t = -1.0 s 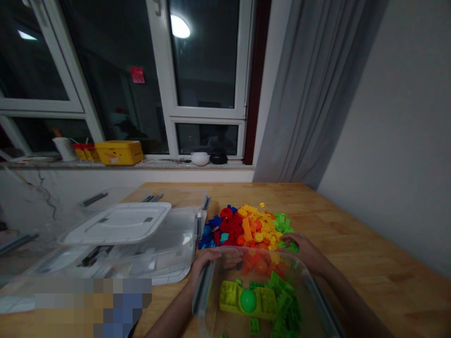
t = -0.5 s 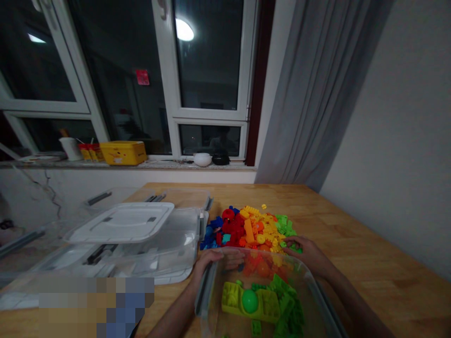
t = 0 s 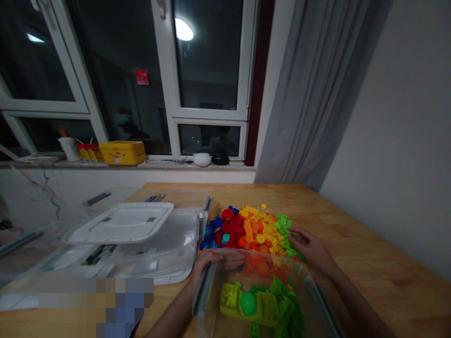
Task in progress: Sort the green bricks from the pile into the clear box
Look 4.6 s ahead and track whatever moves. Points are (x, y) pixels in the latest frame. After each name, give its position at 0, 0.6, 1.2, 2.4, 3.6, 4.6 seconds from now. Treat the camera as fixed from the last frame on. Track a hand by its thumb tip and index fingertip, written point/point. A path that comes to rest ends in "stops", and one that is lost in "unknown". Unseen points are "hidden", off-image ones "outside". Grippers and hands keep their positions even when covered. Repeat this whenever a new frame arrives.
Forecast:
long green toothed brick: (296, 236) (296, 231) (291, 271) (261, 286) (262, 287) hidden
green egg-shaped piece: (302, 255) (302, 255) (302, 255) (302, 255) (290, 250) hidden
right hand: (290, 238)/(288, 231) (297, 233)/(297, 228) (299, 267)/(292, 258) (297, 246)/(304, 248) (297, 252)/(284, 241) (294, 245)/(287, 242)

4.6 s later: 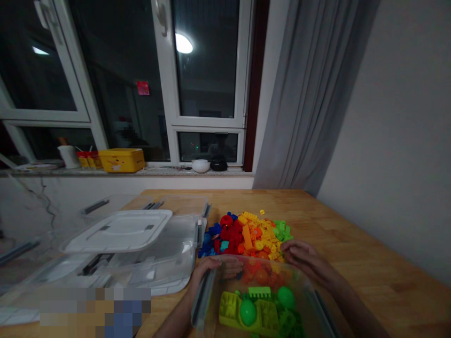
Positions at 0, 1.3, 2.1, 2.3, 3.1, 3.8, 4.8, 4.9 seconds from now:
small lime green brick: hidden (296, 239) (288, 265) (288, 270) hidden hidden hidden hidden
right hand: (292, 250)/(285, 248) (299, 240)/(296, 238) (290, 263)/(284, 264) (290, 264)/(284, 264) (298, 241)/(297, 239) (295, 245)/(293, 240) (299, 240)/(294, 237) (299, 243)/(293, 241)

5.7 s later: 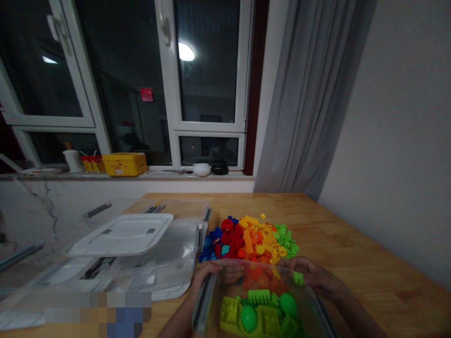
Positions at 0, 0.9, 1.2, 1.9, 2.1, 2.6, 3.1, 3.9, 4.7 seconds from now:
square green brick: hidden hidden hidden hidden hidden hidden (294, 250) (295, 242) (289, 267)
right hand: (308, 283)/(293, 274) (295, 247)/(292, 240) (294, 251)/(290, 245) (294, 249)/(295, 241) (295, 250)/(294, 244) (298, 251)/(295, 243) (299, 252)/(296, 244) (296, 243)/(295, 238) (297, 271)/(286, 260)

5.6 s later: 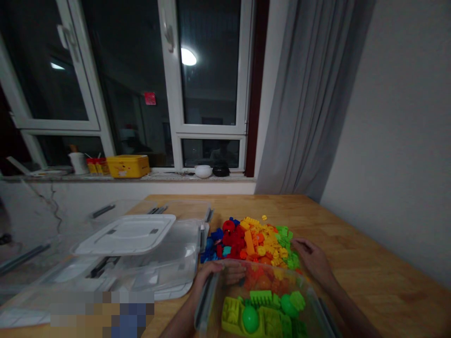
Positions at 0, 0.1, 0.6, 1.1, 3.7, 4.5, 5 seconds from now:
square green brick: (297, 300) (298, 303) (302, 326) (303, 328) stops
short green brick: hidden hidden hidden (292, 262) hidden (290, 291) (276, 300)
right hand: (294, 243)/(291, 243) (296, 243)/(293, 240) (293, 248)/(290, 244) (291, 248)/(291, 246) (275, 297)/(274, 298) (290, 274)/(285, 272) (279, 225)/(276, 222)

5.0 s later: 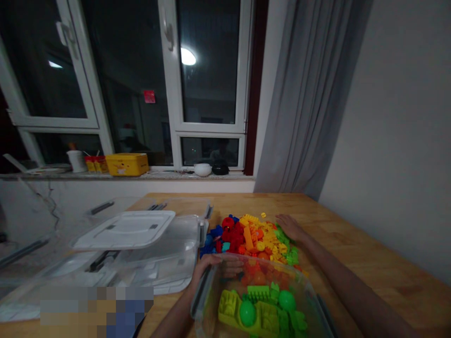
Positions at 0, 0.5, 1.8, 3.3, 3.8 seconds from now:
clear plastic box: (261, 301) (260, 302) (261, 303) hidden (258, 286)
long green toothed brick: (258, 292) (257, 293) (257, 293) hidden (254, 272)
green egg-shaped piece: (286, 300) (285, 301) (286, 300) hidden (279, 275)
short green brick: (274, 291) (274, 292) (274, 291) hidden (269, 272)
bunch of green bricks: (286, 242) (294, 258) (298, 257) stops
tiny green brick: hidden hidden hidden (298, 235) (283, 230)
right hand: (278, 222)/(275, 219) (279, 234)/(277, 234) (301, 242)/(298, 240) (296, 232)/(299, 231) (287, 232)/(287, 230)

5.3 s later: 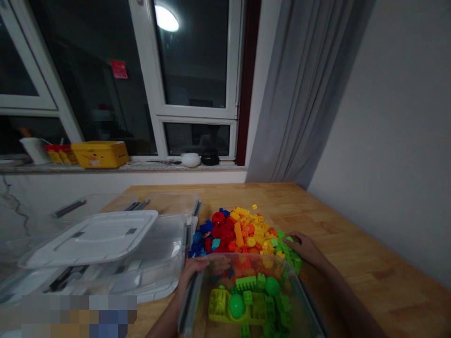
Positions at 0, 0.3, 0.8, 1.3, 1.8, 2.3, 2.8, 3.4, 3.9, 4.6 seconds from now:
small green brick: hidden (292, 239) (290, 243) (290, 243) (280, 252) (280, 258) hidden hidden hidden hidden
narrow green brick: hidden hidden hidden hidden hidden hidden hidden hidden (289, 244) (291, 235)
right hand: (286, 240)/(287, 237) (291, 242)/(289, 237) (293, 236)/(293, 233) (292, 234)/(293, 231) (282, 249)/(279, 246) (282, 241)/(279, 242) (290, 237)/(288, 236) (289, 240)/(288, 240) (291, 240)/(291, 242) (293, 232)/(295, 231)

